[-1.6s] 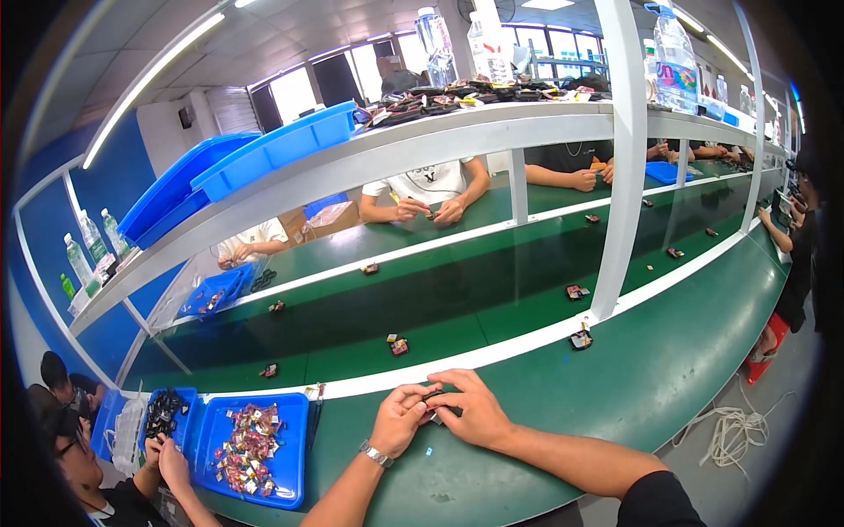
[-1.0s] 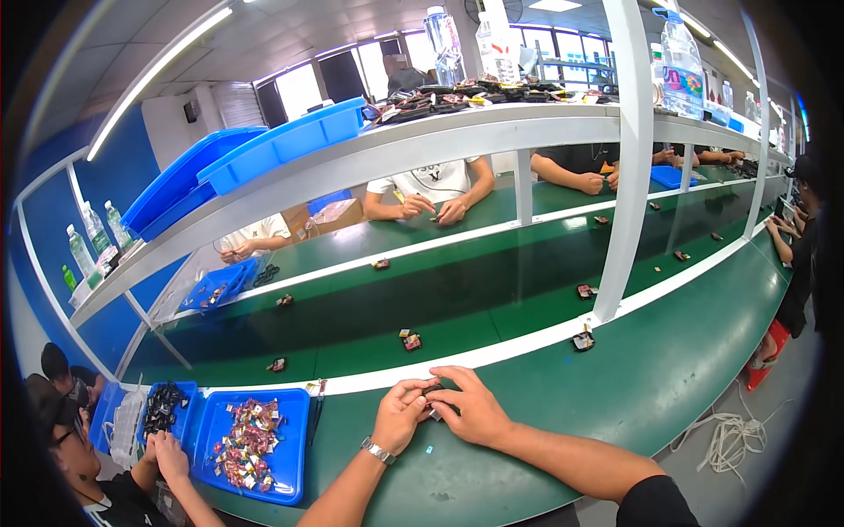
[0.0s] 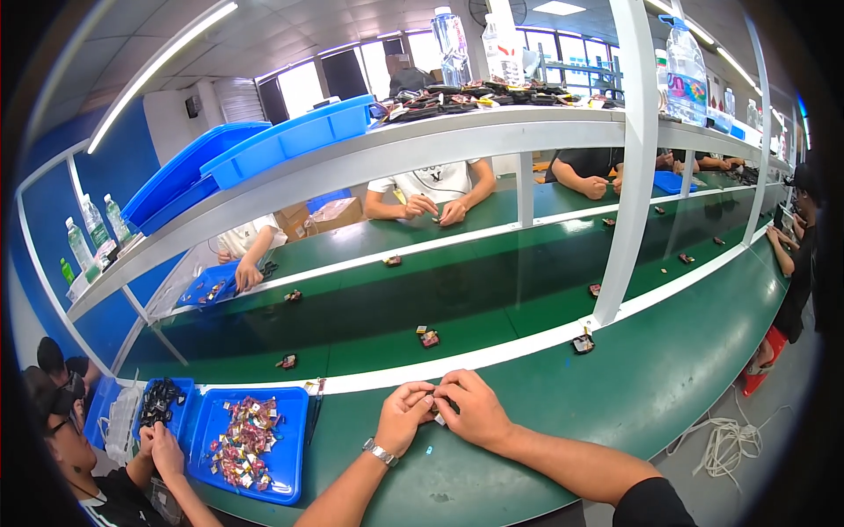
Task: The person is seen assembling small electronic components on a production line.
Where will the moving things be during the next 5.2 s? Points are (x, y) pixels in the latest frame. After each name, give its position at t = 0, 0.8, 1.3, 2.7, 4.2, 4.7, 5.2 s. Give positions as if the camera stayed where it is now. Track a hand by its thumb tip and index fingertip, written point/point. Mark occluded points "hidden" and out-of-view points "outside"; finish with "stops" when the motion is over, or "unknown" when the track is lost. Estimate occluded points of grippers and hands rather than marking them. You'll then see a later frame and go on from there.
small black module with red circuit board: (437, 404) (434, 403) (445, 401) (565, 306) stops
small black module with red circuit board: (429, 339) (429, 339) (429, 339) (421, 429) (429, 411) (439, 412) (445, 406)
left hand: (430, 398)/(431, 387) (430, 400)/(432, 387) (432, 403)/(431, 385) (421, 387)/(440, 393) (441, 415)/(444, 390) (437, 410)/(442, 393) (431, 403)/(439, 392)
right hand: (441, 401)/(441, 394) (441, 403)/(440, 396) (442, 397)/(438, 385) (458, 415)/(446, 383) (450, 412)/(449, 406) stops

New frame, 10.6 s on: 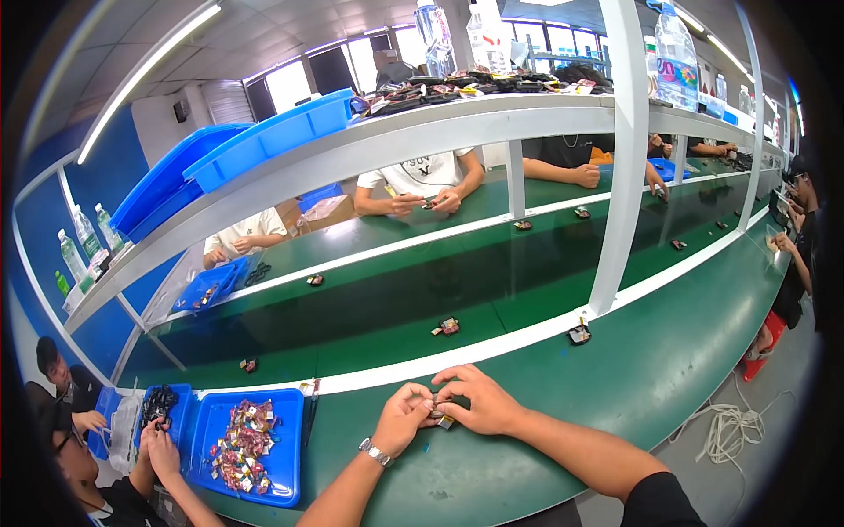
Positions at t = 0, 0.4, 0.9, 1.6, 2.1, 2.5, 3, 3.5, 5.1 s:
small black module with red circuit board: (440, 411) (438, 403) (434, 401) (436, 396) (438, 393) (437, 396) (436, 397) (436, 397) (456, 325)
small black module with red circuit board: (450, 325) (450, 325) (450, 325) (450, 325) (450, 325) (450, 325) (450, 325) (450, 325) (534, 302)
left hand: (430, 401)/(429, 398) (429, 400)/(432, 384) (424, 399)/(430, 385) (426, 399)/(427, 387) (425, 399)/(426, 387) (422, 397)/(423, 385) (423, 397)/(426, 386) (426, 399)/(429, 387) (427, 391)/(430, 380)
right hand: (443, 409)/(442, 402) (445, 405)/(445, 398) (439, 407)/(435, 399) (436, 411)/(429, 401) (436, 409)/(428, 401) (438, 400)/(438, 393) (440, 402)/(439, 394) (439, 400)/(444, 395) (537, 306)/(547, 286)

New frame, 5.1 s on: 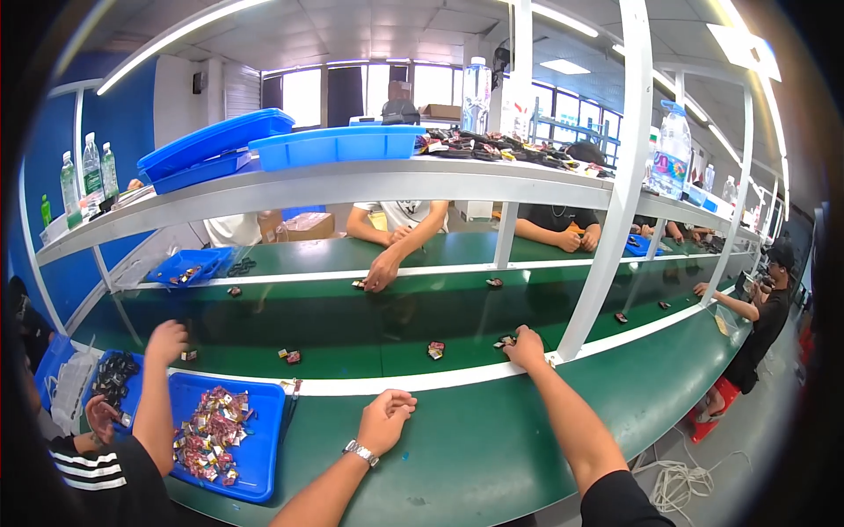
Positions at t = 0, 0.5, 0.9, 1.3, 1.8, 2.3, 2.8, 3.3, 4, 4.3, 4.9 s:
small black module with red circuit board: (508, 343) (443, 411) (432, 401) (435, 400) (435, 402) (437, 406) (439, 405) (439, 406) (439, 403) (442, 403) (435, 405)
left hand: (403, 408)/(406, 399) (413, 406)/(426, 410) (410, 411)/(416, 396) (413, 415)/(414, 397) (412, 420)/(415, 403) (411, 421)/(415, 407) (406, 414)/(413, 406) (407, 415)/(411, 405) (406, 415)/(408, 405) stops
right hand: (505, 349)/(516, 333) (453, 417)/(432, 386) (427, 411)/(428, 396) (427, 413)/(426, 403) (425, 422)/(424, 417) (426, 425)/(423, 422) (419, 424)/(416, 418) (416, 423)/(413, 416) (415, 424)/(408, 415) (416, 423)/(408, 413) (417, 418)/(416, 408)

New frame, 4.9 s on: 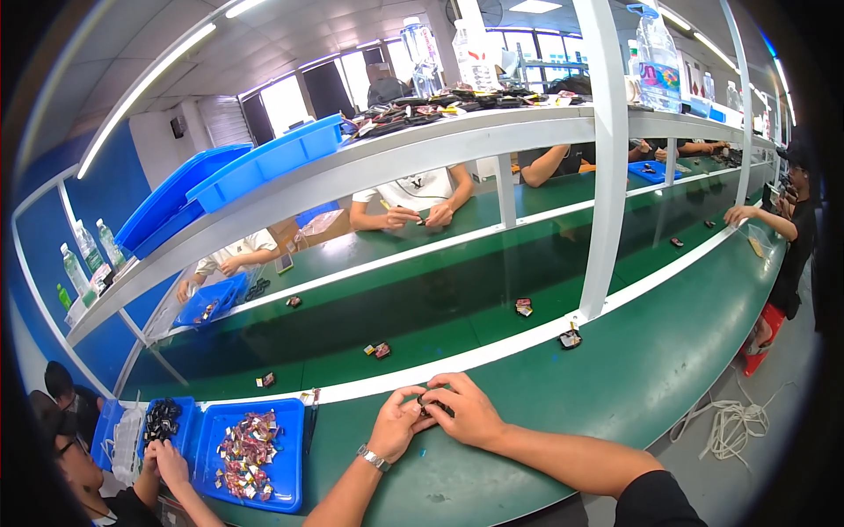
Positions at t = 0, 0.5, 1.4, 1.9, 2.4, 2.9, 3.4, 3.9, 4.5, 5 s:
small black module with red circuit board: (426, 403) (423, 405) (427, 409) (470, 347) (497, 318) stops
small black module with red circuit board: (381, 350) (381, 350) (381, 350) (381, 350) (381, 350) (388, 363) (389, 384) (388, 433) (400, 423) (402, 423)
left hand: (421, 404)/(422, 391) (422, 403)/(425, 391) (426, 405)/(426, 395) (427, 402)/(425, 382) (421, 396)/(426, 390) (410, 389)/(412, 385) (398, 387)/(402, 385) (420, 403)/(429, 388) (428, 411)/(432, 393) (429, 414)/(434, 395)
right hand: (433, 409)/(430, 399) (434, 408)/(433, 399) (434, 406)/(431, 395) (472, 339)/(476, 333) (418, 349)/(437, 325) (425, 351)/(444, 334) (440, 363)/(442, 336) (451, 410)/(428, 388) (443, 412)/(440, 404) (440, 417)/(439, 411)

